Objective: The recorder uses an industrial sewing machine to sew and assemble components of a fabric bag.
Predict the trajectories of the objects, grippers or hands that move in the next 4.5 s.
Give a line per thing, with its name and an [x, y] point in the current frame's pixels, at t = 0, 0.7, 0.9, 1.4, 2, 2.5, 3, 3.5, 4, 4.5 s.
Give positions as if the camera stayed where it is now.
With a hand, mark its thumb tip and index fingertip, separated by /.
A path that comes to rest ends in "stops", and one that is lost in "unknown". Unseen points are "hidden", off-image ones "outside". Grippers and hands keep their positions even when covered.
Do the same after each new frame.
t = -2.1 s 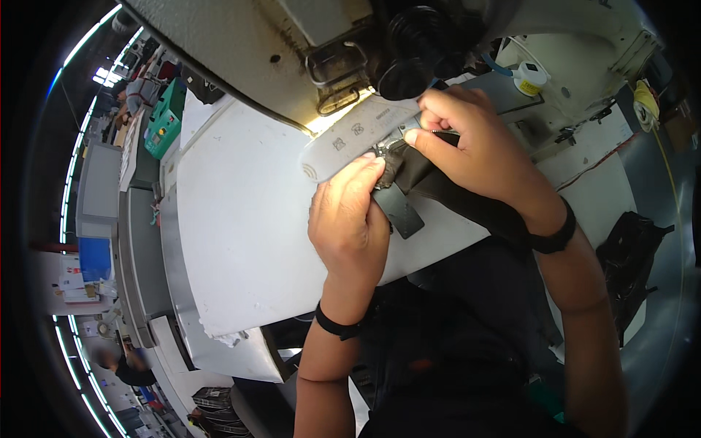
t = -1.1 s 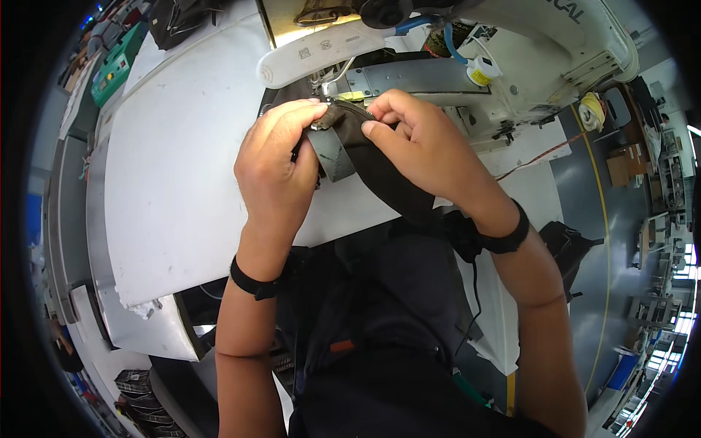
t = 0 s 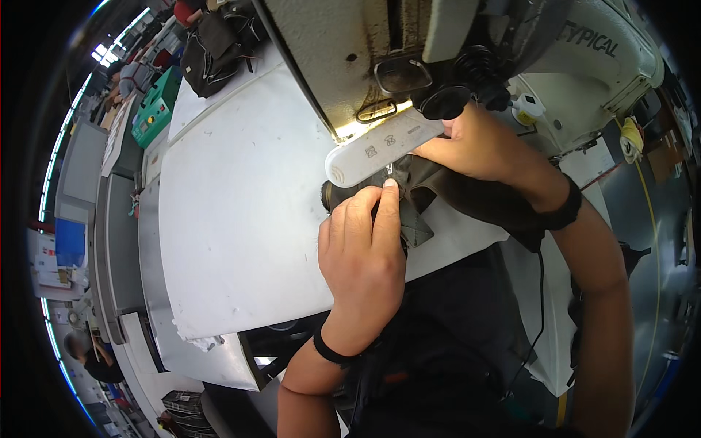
dark olive zippered bag with plaid lining: [438, 184] [427, 183] [425, 181] [439, 188] [431, 188] [431, 187] [427, 187] [429, 184] stops
left hand: [377, 217]/[393, 183] [377, 210]/[395, 179] [372, 212]/[392, 177] [373, 212]/[386, 169] [375, 208]/[389, 171] [381, 205]/[394, 172] [376, 201]/[387, 170] [376, 197]/[389, 169] stops
right hand: [409, 146]/[438, 153] [401, 132]/[426, 143] [399, 133]/[422, 143] [400, 130]/[413, 133] [406, 129]/[406, 126] [408, 128]/[413, 127] [404, 124]/[415, 125] [404, 121]/[415, 125] [399, 123]/[410, 129] [404, 121]/[399, 116]

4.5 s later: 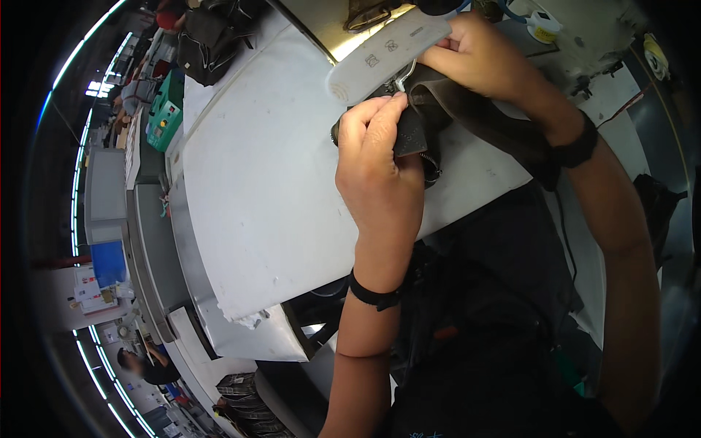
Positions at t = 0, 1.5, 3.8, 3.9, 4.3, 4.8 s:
dark olive zippered bag with plaid lining: [449, 112] [431, 162] [448, 136] [449, 137] [389, 162] [364, 179]
left hand: [400, 134]/[405, 96] [376, 102]/[365, 92] [378, 103]/[362, 85] [378, 102]/[363, 87] [321, 163]/[308, 145] [311, 218]/[292, 204]
right hand: [414, 54]/[409, 51] [433, 97]/[449, 114] unknown

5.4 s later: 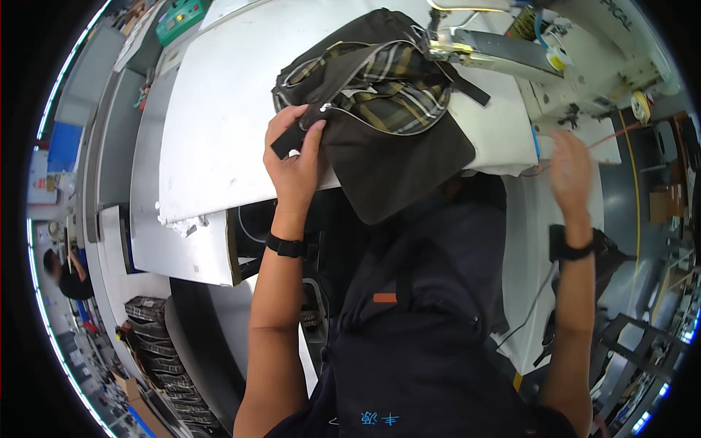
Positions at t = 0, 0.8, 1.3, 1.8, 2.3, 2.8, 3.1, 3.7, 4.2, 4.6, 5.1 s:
dark olive zippered bag with plaid lining: [370, 109] [365, 109] [365, 109] [360, 107] [361, 108] [379, 107] [377, 106] [368, 122] [371, 152] stops
blue thread snips: [536, 140] [534, 129] [534, 133] [365, 102] [462, 129] [529, 124] [534, 134] stops
left hand: [319, 125]/[304, 110] [330, 127]/[313, 111] [332, 125]/[316, 110] [332, 128]/[316, 111] [330, 128]/[314, 112] [319, 124]/[308, 109] [324, 121]/[307, 105] [332, 107]/[326, 84] [304, 133]/[304, 120] [312, 134]/[313, 130] [308, 133]/[314, 134]
right hand: [567, 147]/[564, 133] [539, 136]/[537, 123] [542, 138]/[539, 130] [382, 109]/[386, 93] [467, 134]/[473, 123] [531, 141]/[533, 125] [517, 147]/[523, 126] [372, 79]/[358, 61] [365, 107]/[374, 104] [359, 107]/[394, 118] [423, 129]/[423, 125]

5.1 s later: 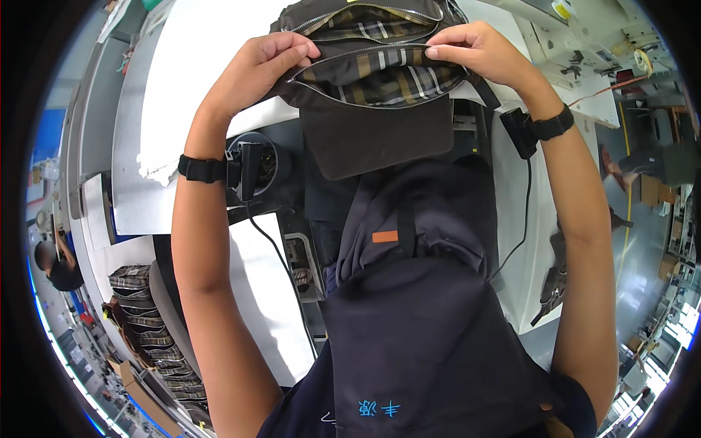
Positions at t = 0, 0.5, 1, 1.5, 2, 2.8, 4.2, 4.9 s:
dark olive zippered bag with plaid lining: [372, 77] [375, 70] [374, 66] [374, 68] [373, 66] [368, 71] [398, 115] [374, 96]
left hand: [307, 53]/[313, 57] [294, 56]/[291, 50] [292, 70]/[291, 73] [294, 72]/[291, 75] [314, 94]/[312, 118] [323, 114]/[319, 122] [397, 24]/[412, 31] [290, 21]/[296, 5]
right hand: [429, 54]/[428, 53] [450, 59]/[448, 53] [454, 38]/[453, 48] [452, 33]/[452, 48] [447, 45]/[442, 50] [451, 46]/[449, 57] [447, 83]/[429, 69] [447, 80]/[431, 62]

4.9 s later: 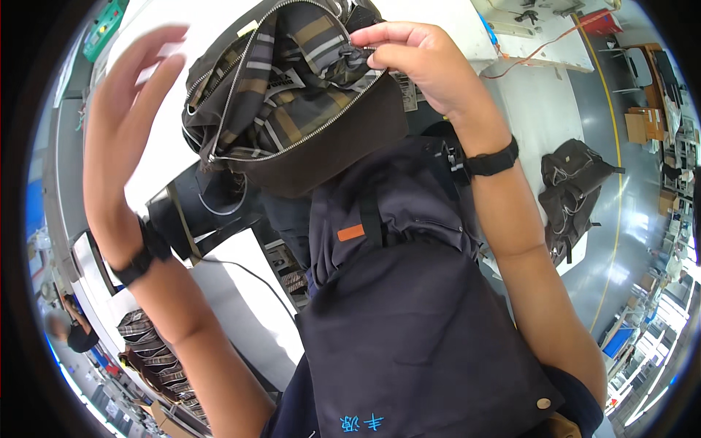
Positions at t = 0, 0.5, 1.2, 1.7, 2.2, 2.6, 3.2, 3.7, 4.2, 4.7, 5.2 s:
dark olive zippered bag with plaid lining: [296, 99] [290, 94] [324, 77] [321, 41] [244, 108] [236, 95] [248, 73] [258, 128] [305, 126] [315, 113] [282, 163]
left hand: [179, 59]/[186, 38] [241, 165]/[234, 166] [296, 181]/[290, 210] [266, 165]/[264, 222] [120, 151]/[129, 196] [129, 143]/[141, 161] [134, 130]/[158, 115] [75, 154]/[108, 112] [128, 117]/[151, 115] [172, 85]/[194, 89] [151, 97]/[187, 96]
right hand: [372, 58]/[352, 43] [375, 46]/[370, 28] [376, 138]/[366, 117] [339, 153]/[337, 136] [403, 55]/[405, 48] [362, 87]/[339, 55] [364, 92]/[336, 49] [451, 59]/[430, 27] [460, 100]/[451, 69] [461, 95]/[463, 54] [434, 215]/[426, 160]

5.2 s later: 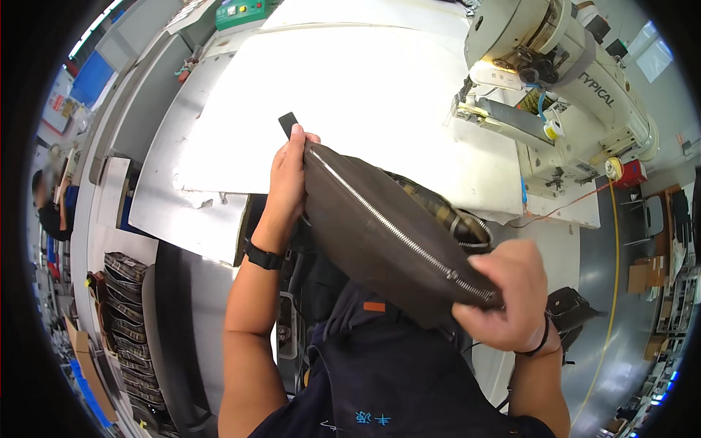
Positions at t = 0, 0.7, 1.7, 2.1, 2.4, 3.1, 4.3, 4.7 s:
dark olive zippered bag with plaid lining: [389, 235] [396, 210] [359, 183] [296, 227] [249, 159] [298, 150] hidden outside
left hand: [298, 127]/[320, 147] [297, 127]/[293, 116] [244, 60]/[261, 83] [209, 114]/[221, 129] [123, 126]/[153, 106] [224, 190]/[225, 184] [347, 13]/[348, 19] outside
right hand: [463, 291]/[476, 258] [472, 253]/[493, 220] [450, 221]/[457, 189] [359, 266]/[344, 232] [335, 183]/[301, 151] [329, 100]/[335, 90] [437, 390]/[444, 377] [423, 403]/[419, 406]

